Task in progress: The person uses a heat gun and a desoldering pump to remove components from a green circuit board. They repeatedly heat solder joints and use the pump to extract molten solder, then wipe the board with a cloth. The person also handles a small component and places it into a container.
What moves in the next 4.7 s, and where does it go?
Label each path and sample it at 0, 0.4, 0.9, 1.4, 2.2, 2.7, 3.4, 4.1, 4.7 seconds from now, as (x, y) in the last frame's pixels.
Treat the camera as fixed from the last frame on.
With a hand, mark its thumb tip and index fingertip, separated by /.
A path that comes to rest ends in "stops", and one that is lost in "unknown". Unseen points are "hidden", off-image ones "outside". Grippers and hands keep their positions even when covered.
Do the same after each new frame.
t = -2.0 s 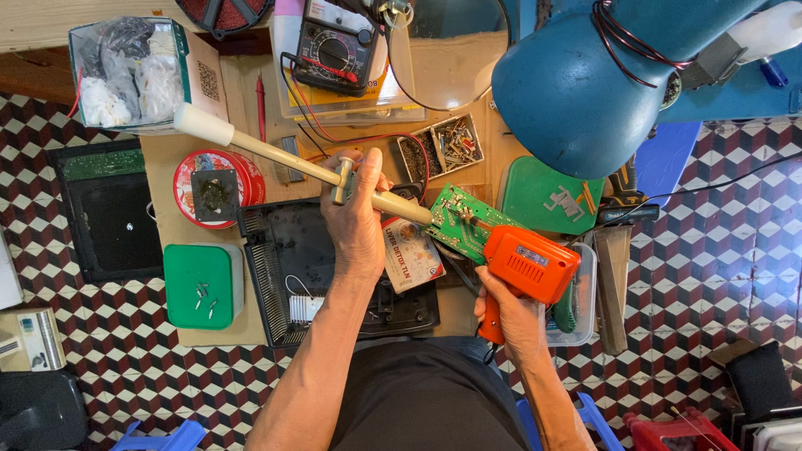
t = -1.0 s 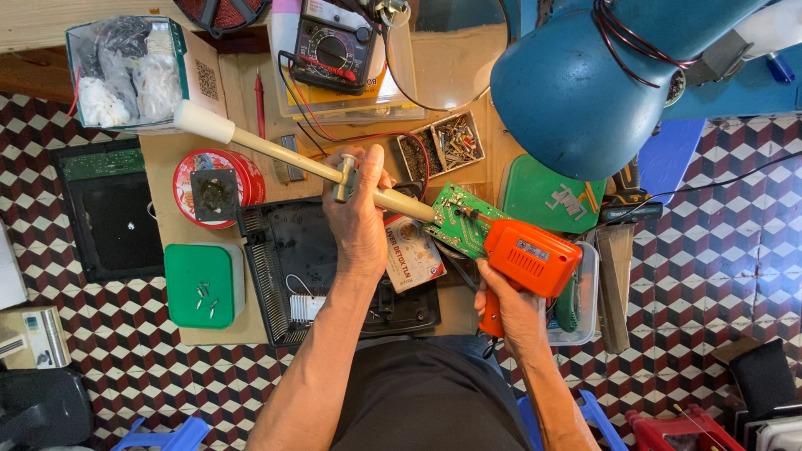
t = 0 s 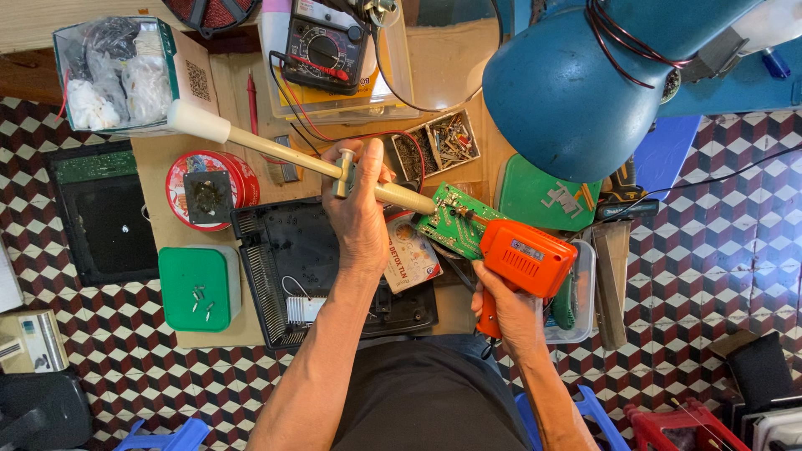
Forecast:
beige desoldering pump: (343, 174) (352, 172) (356, 172) (358, 173) (356, 176) (315, 177) (286, 229) (308, 232) (306, 235)
orange soldering gun: (525, 261) (524, 261) (525, 261) (524, 262) (524, 261) (553, 278) (578, 327) (573, 292) (579, 288)
left hand: (374, 152)/(362, 149) (383, 148)/(370, 145) (390, 150)/(377, 147) (392, 149)/(379, 148) (389, 152)/(376, 155) (351, 151)/(338, 155) (300, 215)/(281, 209) (337, 226)/(304, 211) (419, 211)/(416, 201)
right hand: (480, 268)/(480, 269) (479, 269)/(480, 268) (479, 270)/(481, 268) (478, 269)/(480, 267) (478, 269)/(480, 268) (500, 277)/(500, 266) (573, 340)/(608, 338) (559, 309)/(602, 305) (465, 264)/(488, 197)

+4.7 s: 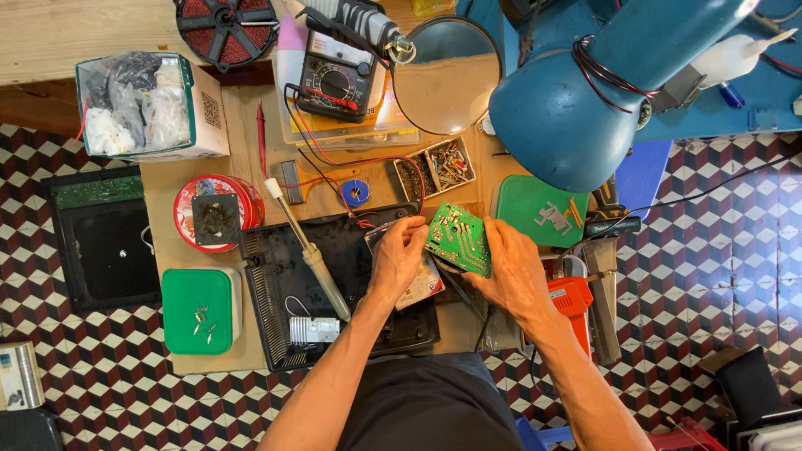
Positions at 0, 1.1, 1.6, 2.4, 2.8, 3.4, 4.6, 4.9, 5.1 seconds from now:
green and yellow circuit board: (460, 239) (486, 257) (488, 259) (489, 260) (494, 259) (493, 262) (535, 284) (538, 287) (539, 300)
left hand: (425, 228)/(421, 220) (453, 225)/(467, 228) (457, 231)/(471, 233) (457, 230)/(473, 219) (458, 222)/(473, 216) (462, 224)/(470, 208) (374, 268)/(371, 247) (444, 276)/(446, 261) (463, 263)/(468, 256)
right hand: (468, 278)/(489, 215) (482, 300)/(502, 236) (487, 298)/(507, 238) (487, 305)/(508, 238) (488, 307)/(510, 236) (507, 304)/(491, 250) (517, 299)/(508, 273) (519, 297)/(510, 278) (520, 314)/(523, 284)

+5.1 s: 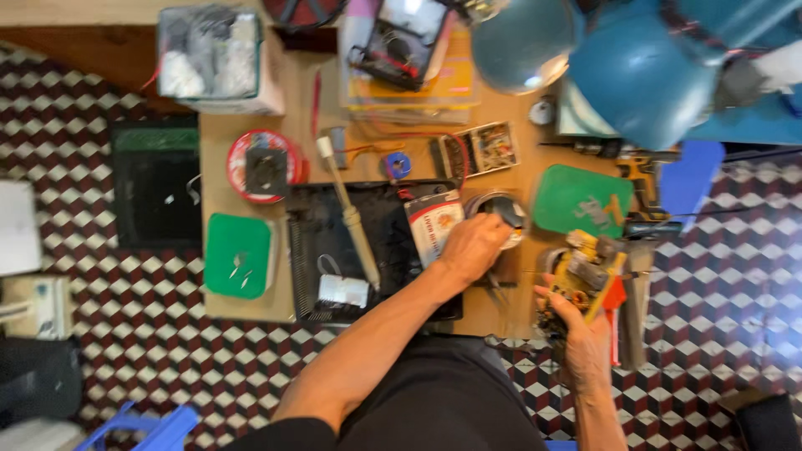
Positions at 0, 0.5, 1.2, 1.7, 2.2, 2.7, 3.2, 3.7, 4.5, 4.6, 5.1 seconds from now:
green and yellow circuit board: (580, 283) (570, 286) (570, 275) (503, 195) (515, 208) (515, 208) (515, 208) (515, 208) (515, 208) (506, 196) (515, 194)
white cloth wipe: (513, 236) (523, 228) (509, 216) (454, 222) (458, 242) (462, 249) (474, 246) (446, 251) (387, 218) (393, 215) (424, 179)
small white cloth scrap: hidden hidden hidden hidden hidden hidden hidden hidden (553, 150) (565, 162) (565, 162)
left hand: (503, 238)/(510, 233) (513, 230)/(511, 225) (489, 206)/(483, 204) (422, 210)/(424, 207) (427, 212)/(432, 203) (427, 205)/(436, 183) (422, 221)/(434, 206) (413, 186)/(416, 186) (371, 220)/(362, 199) (380, 212)/(366, 193) (411, 176)/(403, 178)
right hand: (555, 295)/(562, 270) (540, 304)/(548, 288) (535, 292)/(543, 273) (483, 225)/(540, 180) (478, 250)/(468, 244) (494, 262)/(501, 250) (553, 242)/(556, 222) (489, 281)/(467, 277) (518, 179)/(548, 154) (480, 226)/(527, 183) (477, 240)/(521, 182)

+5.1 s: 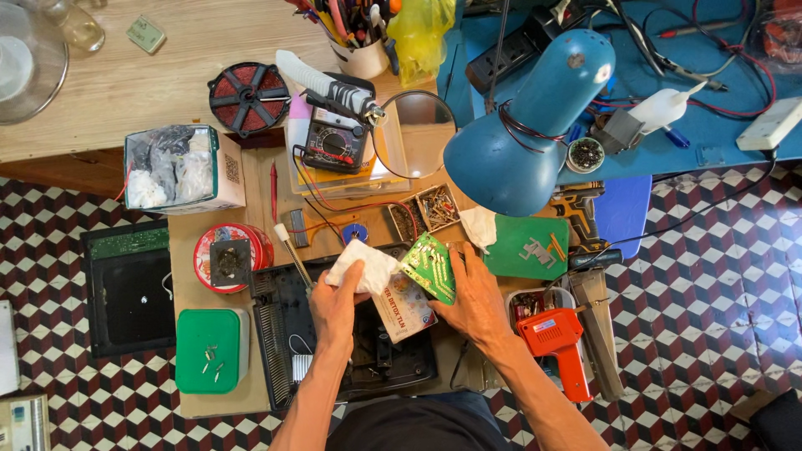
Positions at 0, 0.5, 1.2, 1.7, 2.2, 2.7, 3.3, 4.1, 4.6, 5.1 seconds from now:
green and yellow circuit board: (431, 267) (490, 298) (478, 308) (479, 307) (476, 306) (477, 305) (466, 295) (462, 294) stops
white cloth wipe: (365, 267) (410, 265) (457, 263) (455, 267) (445, 259) (446, 273) (434, 273) (429, 267) (432, 268) (425, 267)
left hand: (357, 265)/(354, 267) (396, 265)/(400, 258) (454, 271)/(458, 256) (456, 259)/(458, 254) (441, 250)/(441, 253) (446, 271)/(447, 255) (438, 263)/(438, 257) (426, 253)/(432, 253) (426, 254)/(431, 244) (420, 263)/(421, 251)
right hand: (433, 307)/(456, 247) (508, 308)/(470, 289) (504, 310)/(458, 303) (504, 306)/(457, 298) (501, 306)/(456, 294) (500, 305)/(456, 298) (472, 306)/(449, 302) (468, 304)/(446, 298) (462, 302)/(442, 298) (460, 300)/(440, 293)

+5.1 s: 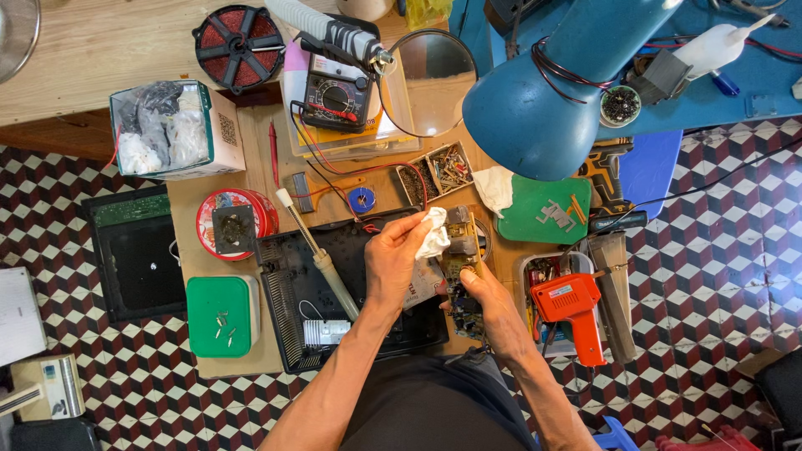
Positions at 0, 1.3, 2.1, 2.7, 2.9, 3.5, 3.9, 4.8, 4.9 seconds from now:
white cloth wipe: (432, 233) (438, 226) (438, 239) (395, 213) (401, 233) (435, 234) (439, 233) (434, 227) (432, 224)
left hand: (427, 229)/(427, 215) (434, 219)/(432, 219) (438, 223)/(441, 219) (383, 210)/(389, 199) (387, 226)/(402, 219) (438, 241)/(432, 215) (438, 230)/(437, 215) (436, 224)/(435, 216) (427, 220)/(426, 214)
right hand: (470, 270)/(448, 260) (464, 271)/(450, 259) (468, 271)/(451, 266) (478, 272)/(446, 277) (481, 271)/(446, 271) (482, 268)/(450, 273) (471, 270)/(451, 267) (471, 270)/(450, 275) (472, 271)/(449, 278)

